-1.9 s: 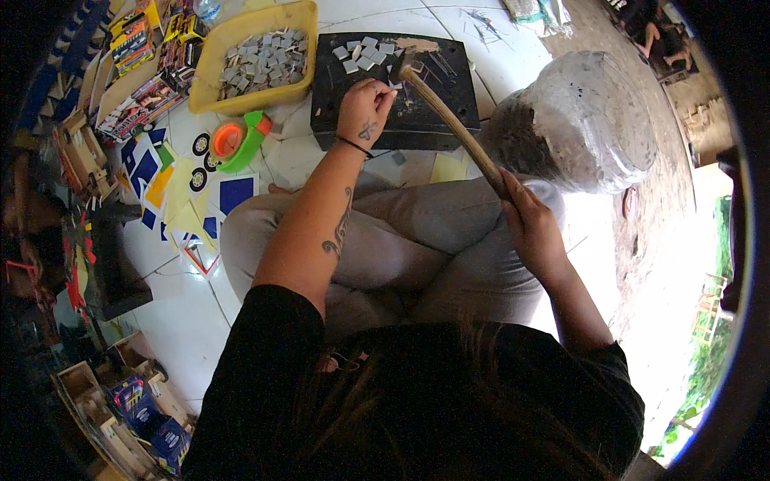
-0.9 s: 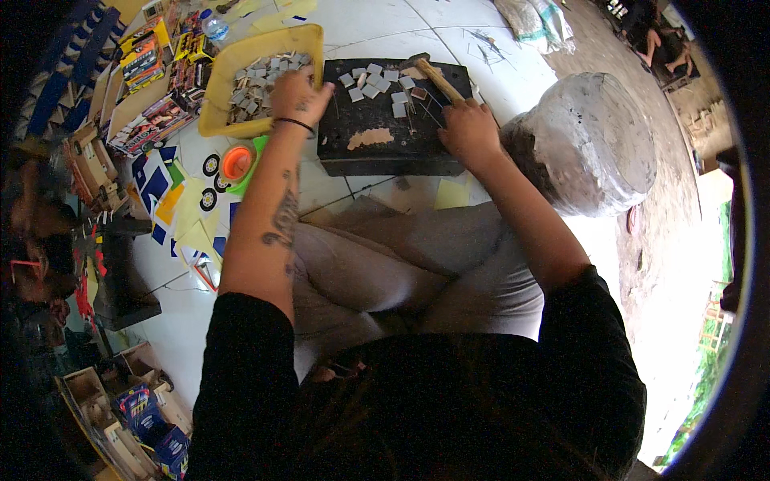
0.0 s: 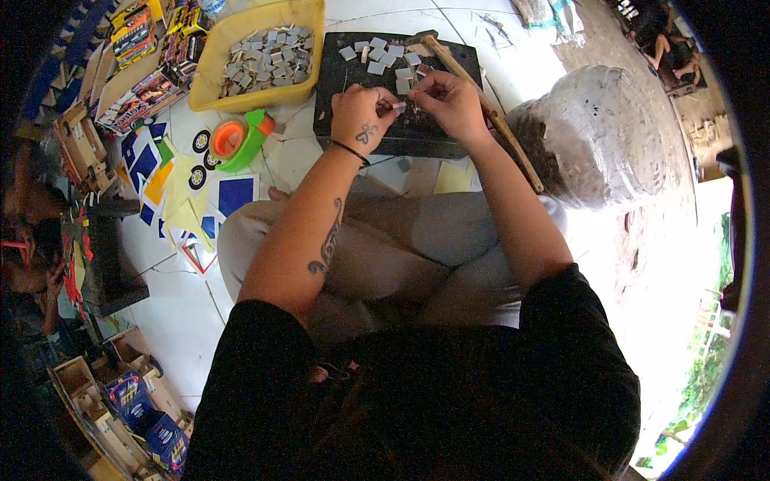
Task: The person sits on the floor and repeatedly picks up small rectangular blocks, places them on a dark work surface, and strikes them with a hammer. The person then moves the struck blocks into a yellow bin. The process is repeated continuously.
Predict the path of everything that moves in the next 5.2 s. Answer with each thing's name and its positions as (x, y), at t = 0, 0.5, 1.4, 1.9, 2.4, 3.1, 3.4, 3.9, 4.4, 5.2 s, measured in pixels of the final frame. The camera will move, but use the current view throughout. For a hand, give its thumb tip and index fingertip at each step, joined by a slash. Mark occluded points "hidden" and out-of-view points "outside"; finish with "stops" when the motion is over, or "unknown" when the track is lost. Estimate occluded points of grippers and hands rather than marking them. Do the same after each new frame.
wooden-handled hammer: (479, 96) (479, 96) (476, 88) (475, 125) (466, 141) (466, 144) (485, 80) (473, 92) stops
small gray block: (398, 106) (400, 105) (400, 101) (399, 102) (400, 101) (401, 100) (382, 89) hidden hidden hidden
small gray block: (403, 87) (403, 87) (403, 87) (403, 87) (403, 87) (403, 87) (403, 87) (401, 87) (393, 105) (397, 108)
left hand: (399, 112)/(393, 106) (401, 112)/(392, 102) (406, 103)/(399, 102) (406, 103)/(399, 101) (405, 102)/(399, 102) (404, 103)/(399, 102) (384, 87)/(380, 87) (396, 84)/(383, 72) (395, 111)/(386, 104) (396, 112)/(387, 103)
right hand: (414, 94)/(419, 94) (410, 96)/(412, 94) (493, 128)/(500, 98) (519, 217)/(520, 182) (517, 216)/(518, 180) (512, 214)/(511, 178) (516, 136)/(518, 113) (447, 88)/(450, 79) (431, 88)/(439, 87) (406, 96)/(408, 91)

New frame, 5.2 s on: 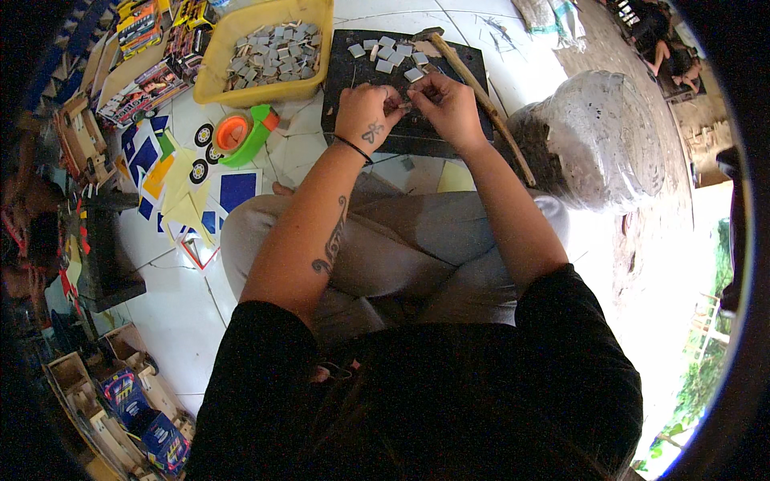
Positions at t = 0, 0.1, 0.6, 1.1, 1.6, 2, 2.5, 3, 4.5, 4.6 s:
wooden-handled hammer: (479, 93) (479, 93) (479, 93) (495, 83) (477, 127) (472, 130) (472, 126) (473, 77) (480, 98) (480, 98)
small gray block: (404, 106) (404, 106) (404, 102) (404, 102) (406, 99) (406, 102) (403, 103) (323, 43) hidden hidden
small gray block: (384, 66) (384, 66) (384, 66) (384, 66) (384, 66) (384, 66) (384, 66) (384, 66) (409, 111) (409, 111)
left hand: (403, 110)/(394, 101) (403, 110)/(395, 100) (411, 105)/(404, 99) (412, 101)/(404, 101) (411, 101)/(403, 101) (412, 102)/(404, 102) (411, 104)/(403, 101) (326, 47)/(312, 38) (413, 115)/(402, 104) (413, 117)/(401, 106)
right hand: (413, 94)/(416, 90) (413, 94)/(416, 90) (422, 100)/(429, 84) (514, 131)/(513, 106) (511, 216)/(511, 172) (510, 215)/(508, 173) (507, 196)/(507, 161) (486, 107)/(494, 95) (420, 97)/(425, 96) (420, 99)/(425, 98)

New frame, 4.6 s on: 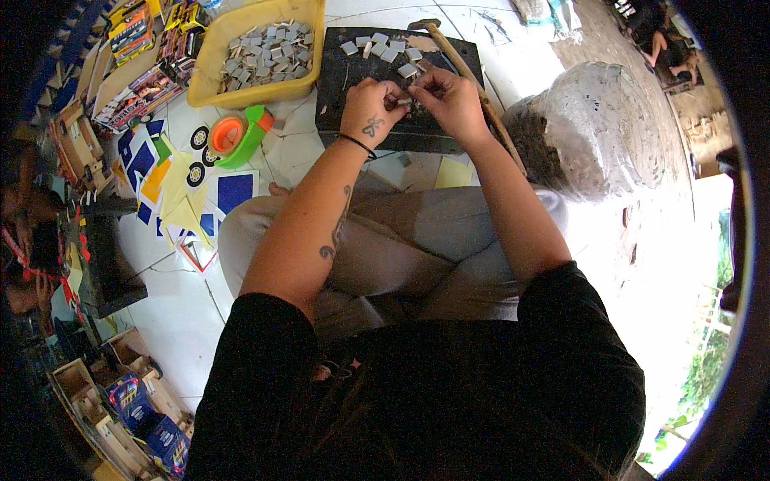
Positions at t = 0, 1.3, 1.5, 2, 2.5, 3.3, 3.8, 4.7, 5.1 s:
wooden-handled hammer: (475, 88) (486, 109) (478, 125) (479, 126) (486, 125) (473, 68) stops
small gray block: (367, 51) (367, 51) (367, 51) (367, 51) (367, 51) (367, 51) (364, 41) (397, 87) (399, 92)
left hand: (408, 108)/(396, 98) (407, 92)/(402, 91) (407, 92)/(402, 92) (406, 93)/(400, 92) (405, 92)/(398, 93) (267, 37)/(245, 37) (366, 51)/(357, 45) (397, 93)/(389, 88) (398, 97)/(392, 88)
right hand: (415, 89)/(419, 89) (527, 188)/(531, 151) (528, 209)/(526, 167) (528, 209)/(528, 168) (531, 208)/(533, 166) (497, 116)/(501, 98) (434, 57)/(436, 54) (439, 71)/(441, 74) (414, 75)/(413, 68)

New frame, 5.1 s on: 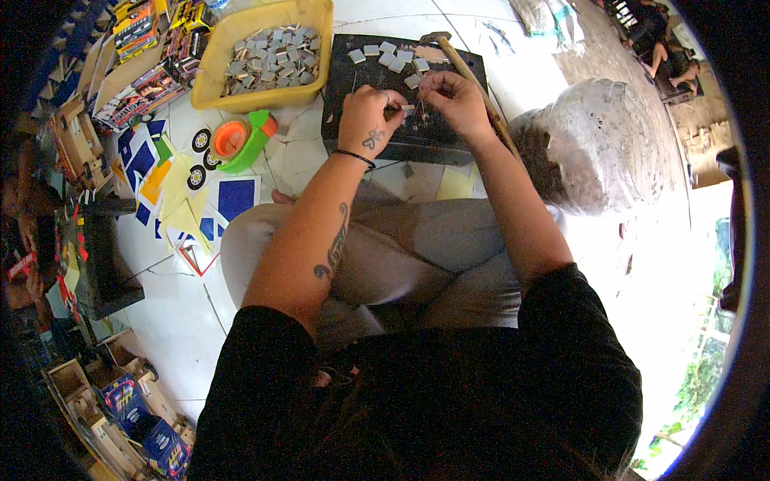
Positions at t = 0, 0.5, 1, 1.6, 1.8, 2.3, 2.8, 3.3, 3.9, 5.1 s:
wooden-handled hammer: (478, 88) (478, 88) (478, 88) (480, 93) (487, 91) (494, 135) (491, 144) (483, 152) (506, 97) (477, 77)
small gray block: (356, 55) (356, 55) (356, 55) (356, 55) (356, 55) (356, 55) (356, 55) (356, 55) (356, 55) (406, 105)
right hand: (421, 91)/(421, 84) (418, 92)/(424, 89) (416, 91)/(422, 89) (481, 112)/(489, 83) (498, 122)/(506, 95) (521, 217)/(525, 182) (520, 218)/(524, 183) (515, 213)/(521, 177) (520, 134)/(523, 117) (447, 91)/(445, 83)

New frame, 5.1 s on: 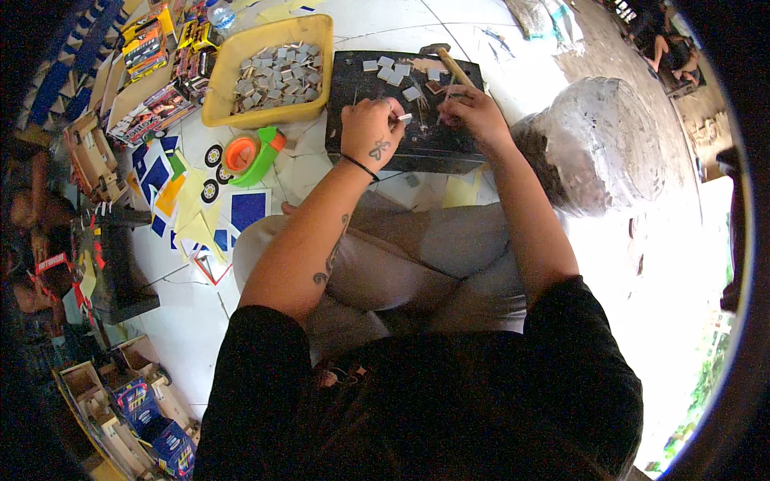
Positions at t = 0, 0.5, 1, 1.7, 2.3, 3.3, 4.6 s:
wooden-handled hammer: (466, 81) (466, 81) (466, 81) (466, 81) (466, 81) (484, 112) (508, 120)
thin small stick: hidden (434, 89) (418, 85) (415, 108) (412, 109) hidden hidden
left hand: (402, 124)/(397, 117) (406, 123)/(401, 116) (407, 124)/(403, 116) (406, 123)/(401, 115) (407, 123)/(404, 117) (413, 111)/(408, 110) (412, 115)/(407, 114)
right hand: (445, 101)/(443, 93) (441, 105)/(443, 104) (427, 99)/(420, 99) (421, 103)/(421, 100) (418, 103)/(423, 101) (519, 169)/(519, 146) (532, 211)/(534, 177)

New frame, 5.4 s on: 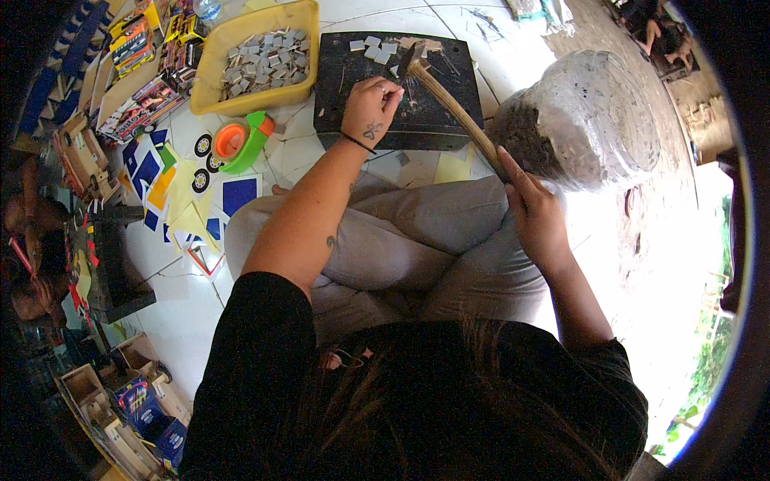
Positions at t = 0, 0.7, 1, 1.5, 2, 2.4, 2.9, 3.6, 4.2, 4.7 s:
wooden-handled hammer: (461, 117) (487, 68) (458, 75) (439, 60) (439, 60) (439, 60) (439, 60) (461, 81) (462, 109) (462, 114)
small gray block: (357, 44) (357, 44) (357, 44) (358, 47) (392, 100) stops
left hand: (401, 92)/(396, 91) (396, 90)/(389, 89) (267, 54)/(259, 58) (355, 56)/(351, 43) (395, 108)/(388, 97) (395, 110)/(383, 102) (393, 108)/(384, 105) (396, 104)/(390, 102) stops
right hand: (513, 187)/(508, 146) (515, 126)/(516, 103) (485, 109)/(489, 93) (431, 88)/(432, 91) (419, 82)/(419, 75) (404, 94)/(408, 92) (401, 98)/(402, 95) (474, 101)/(480, 67) (511, 195)/(506, 153) (510, 205)/(503, 163)

